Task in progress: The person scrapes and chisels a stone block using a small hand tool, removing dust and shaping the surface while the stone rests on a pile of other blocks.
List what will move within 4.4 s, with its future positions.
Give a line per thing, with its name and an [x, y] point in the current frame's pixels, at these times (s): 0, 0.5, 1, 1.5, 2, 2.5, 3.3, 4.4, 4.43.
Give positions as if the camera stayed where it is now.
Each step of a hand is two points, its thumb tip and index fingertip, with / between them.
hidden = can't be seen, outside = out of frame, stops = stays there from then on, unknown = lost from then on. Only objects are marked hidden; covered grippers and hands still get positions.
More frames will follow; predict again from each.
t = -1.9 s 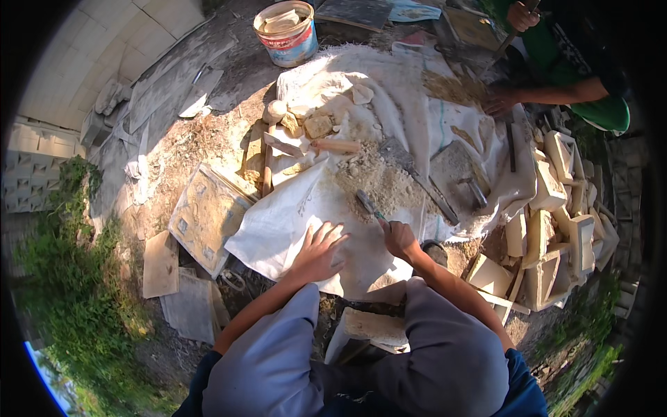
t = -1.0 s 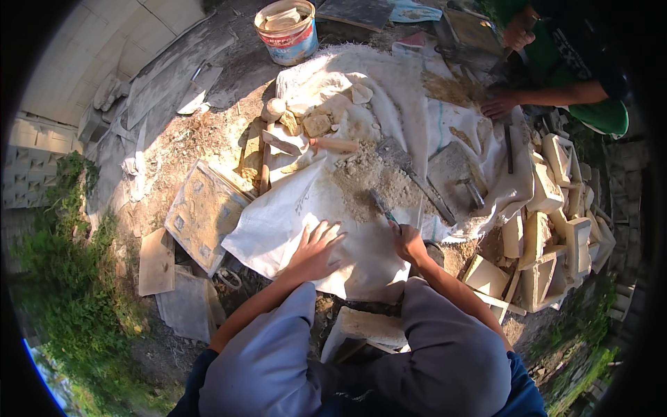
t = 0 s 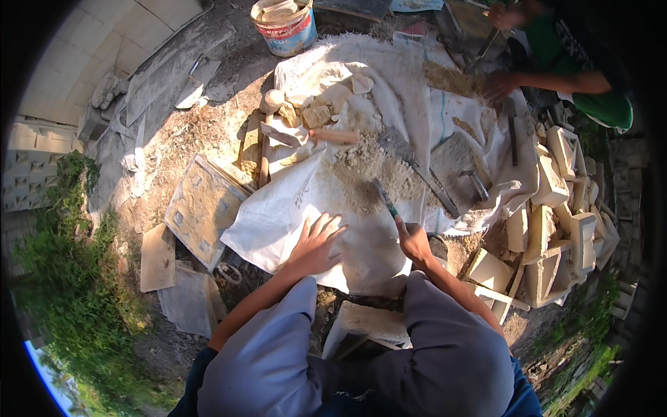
green-handled metal scraper: [391, 207] [386, 212] [388, 214] [384, 216] [385, 215] [384, 218] [380, 226] [390, 205] [391, 204]
left hand: [342, 256]/[346, 225] [343, 256]/[347, 225] [344, 256]/[348, 225] [344, 256]/[346, 225] [342, 257]/[345, 225] [344, 258]/[345, 226] [347, 257]/[346, 227] [354, 198]/[351, 204] [355, 197]/[351, 205]
right hand: [397, 216]/[405, 241] [391, 224]/[402, 245] [392, 230]/[402, 249] [391, 227]/[402, 251] [392, 228]/[402, 248] [392, 232]/[405, 252] [384, 241]/[397, 255] [400, 214]/[395, 239] [399, 215]/[395, 238]

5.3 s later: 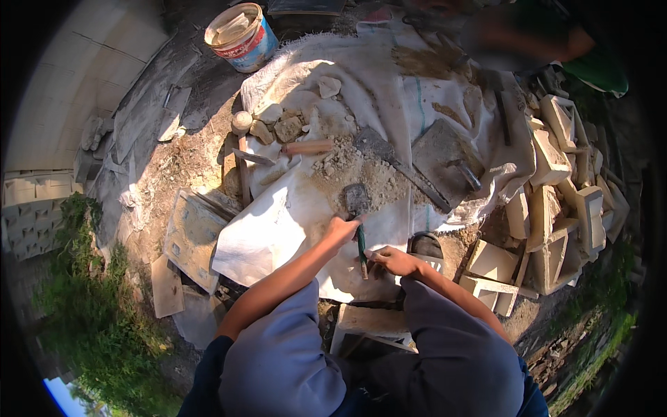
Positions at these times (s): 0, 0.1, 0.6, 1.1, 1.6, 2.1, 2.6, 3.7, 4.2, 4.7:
green-handled metal scraper: [359, 227] [354, 225] [314, 206] [320, 211] [318, 212] [314, 212] [329, 219] [331, 222] stops
left hand: [362, 217]/[358, 224] [361, 218]/[357, 227] [321, 205]/[312, 212] [337, 208]/[319, 214] [327, 207]/[314, 213] [325, 211]/[311, 211] [339, 216]/[325, 219] [348, 221]/[331, 227] stops
right hand: [367, 252]/[364, 267] [367, 253]/[364, 267] [383, 230]/[373, 247] [385, 229]/[375, 245] [388, 228]/[378, 244] [389, 227]/[379, 243] [387, 227]/[379, 243] [378, 226]/[387, 189] unknown

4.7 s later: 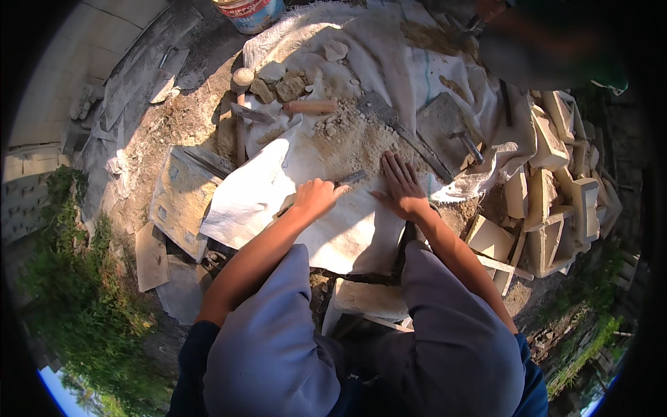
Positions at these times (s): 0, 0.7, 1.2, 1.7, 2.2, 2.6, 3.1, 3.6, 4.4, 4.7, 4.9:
green-handled metal scraper: [328, 189] [322, 182] [326, 178] [324, 174] [326, 175] [325, 179] [324, 176] [326, 179] [328, 185] stops
left hand: [344, 187]/[325, 193] [338, 183]/[324, 189] [341, 180]/[326, 186] [335, 178]/[324, 182] [333, 182]/[323, 184] [331, 185]/[321, 187] [333, 184]/[322, 186] [336, 185]/[323, 190] [343, 186]/[325, 193] stops

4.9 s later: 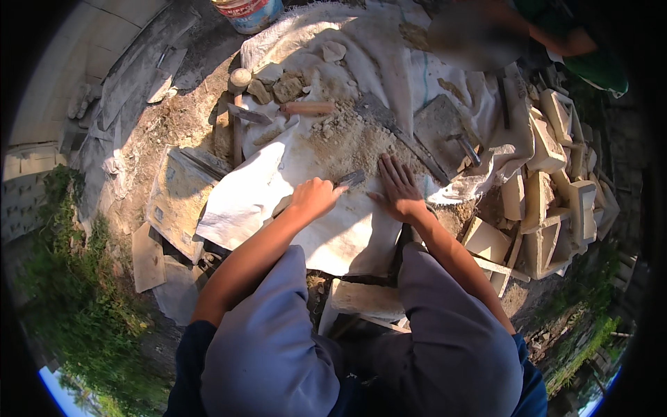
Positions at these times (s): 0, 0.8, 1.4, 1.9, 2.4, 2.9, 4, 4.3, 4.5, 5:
green-handled metal scraper: [327, 190] [328, 189] [324, 185] [325, 188] [326, 188] [326, 192] [317, 183] [321, 176] [330, 170] [372, 186]
left hand: [343, 186]/[323, 194] [346, 185]/[325, 193] [343, 186]/[321, 197] [343, 187]/[324, 194] [339, 188]/[324, 192] [339, 188]/[324, 195] [330, 188]/[314, 188] [330, 182]/[324, 183] [336, 176]/[333, 173] [331, 179]/[335, 175]

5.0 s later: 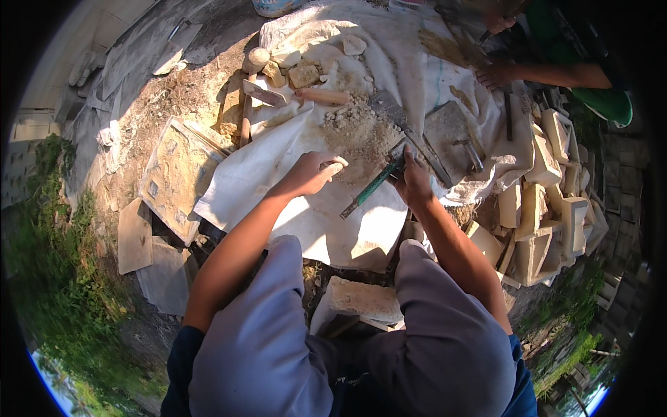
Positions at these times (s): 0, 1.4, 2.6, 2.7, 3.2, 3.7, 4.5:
right hand: [406, 145]/[394, 151] [366, 185]/[345, 161] [367, 193]/[354, 172] [367, 194]/[355, 174] [368, 197]/[360, 179] [370, 188]/[361, 170] [367, 177]/[360, 151]

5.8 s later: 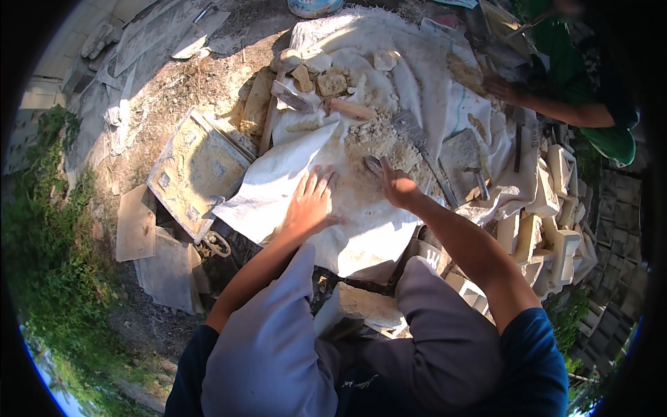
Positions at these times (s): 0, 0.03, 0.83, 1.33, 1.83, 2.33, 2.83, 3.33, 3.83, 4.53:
green-handled metal scraper: [393, 181] [392, 181] [402, 183] [404, 190] [405, 197] [409, 201] [409, 206] [424, 194] [428, 197] [415, 204]
right hand: [383, 183]/[382, 159] [384, 182]/[383, 158] [394, 183]/[395, 161] [393, 190]/[393, 168] [395, 198]/[390, 181] [400, 201]/[394, 183] [396, 203]/[395, 186] [411, 189]/[414, 173] [418, 188]/[420, 175] [410, 200]/[406, 172]

